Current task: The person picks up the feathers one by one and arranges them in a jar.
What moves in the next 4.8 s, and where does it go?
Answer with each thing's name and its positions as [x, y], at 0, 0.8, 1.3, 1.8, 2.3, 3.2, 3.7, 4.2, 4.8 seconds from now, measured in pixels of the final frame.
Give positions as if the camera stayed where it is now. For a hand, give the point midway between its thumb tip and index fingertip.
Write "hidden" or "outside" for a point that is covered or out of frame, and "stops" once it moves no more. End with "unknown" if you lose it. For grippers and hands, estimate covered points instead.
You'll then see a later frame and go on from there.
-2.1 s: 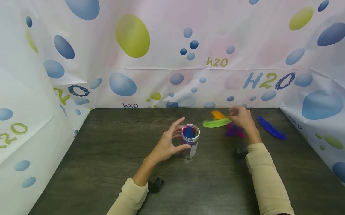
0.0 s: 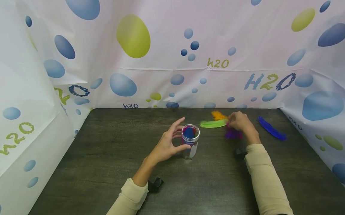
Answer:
pink feather: [233, 128] [230, 123] [226, 119] [225, 117] [226, 116] [229, 113] [228, 113] [226, 111] [225, 111]
right hand: [229, 123] [227, 121] [227, 115] [229, 114] [229, 109] [231, 106] [229, 104] stops

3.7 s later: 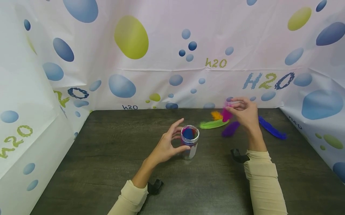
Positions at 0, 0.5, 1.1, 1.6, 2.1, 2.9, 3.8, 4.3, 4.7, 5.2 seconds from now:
pink feather: [227, 112] [224, 111] [224, 111] [222, 111] [218, 114] [206, 117] [192, 126] [190, 132] stops
right hand: [228, 104] [227, 103] [228, 102] [225, 102] [221, 103] [209, 108] [193, 118] [191, 123] [192, 124] [206, 114]

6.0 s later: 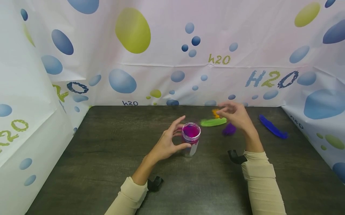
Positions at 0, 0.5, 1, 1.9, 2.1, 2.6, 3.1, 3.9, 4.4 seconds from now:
green feather: [214, 122] [214, 122] [214, 122] [214, 122] [214, 122] [214, 121] [212, 122] [213, 117] [215, 114]
right hand: [218, 109] [221, 114] [225, 116] [227, 118] [227, 118] [225, 120] [225, 122] [225, 112] [225, 106]

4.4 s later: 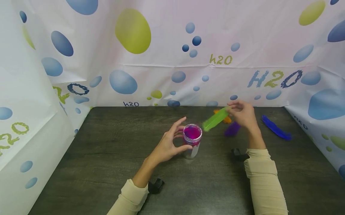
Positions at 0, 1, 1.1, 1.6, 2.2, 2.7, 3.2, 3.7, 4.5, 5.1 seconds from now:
green feather: [216, 119] [220, 112] [221, 112] [224, 111] [218, 114] [212, 117] [206, 120] [202, 124] [195, 133] [191, 135]
right hand: [227, 107] [239, 95] [240, 95] [245, 94] [238, 95] [230, 98] [222, 102] [214, 107] [199, 120] [198, 119]

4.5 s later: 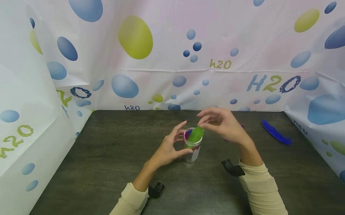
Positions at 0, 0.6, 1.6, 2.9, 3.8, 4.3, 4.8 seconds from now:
right hand: [200, 122] [199, 121] [211, 113] [222, 112] [223, 115] [221, 114] [219, 115]

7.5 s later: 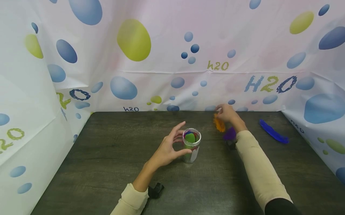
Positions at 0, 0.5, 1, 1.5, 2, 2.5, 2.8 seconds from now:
orange feather: [219, 123] [221, 122] [216, 121] [216, 118] [214, 118] stops
right hand: [216, 114] [218, 113] [217, 111] [218, 111] [218, 109] [217, 106] [217, 106]

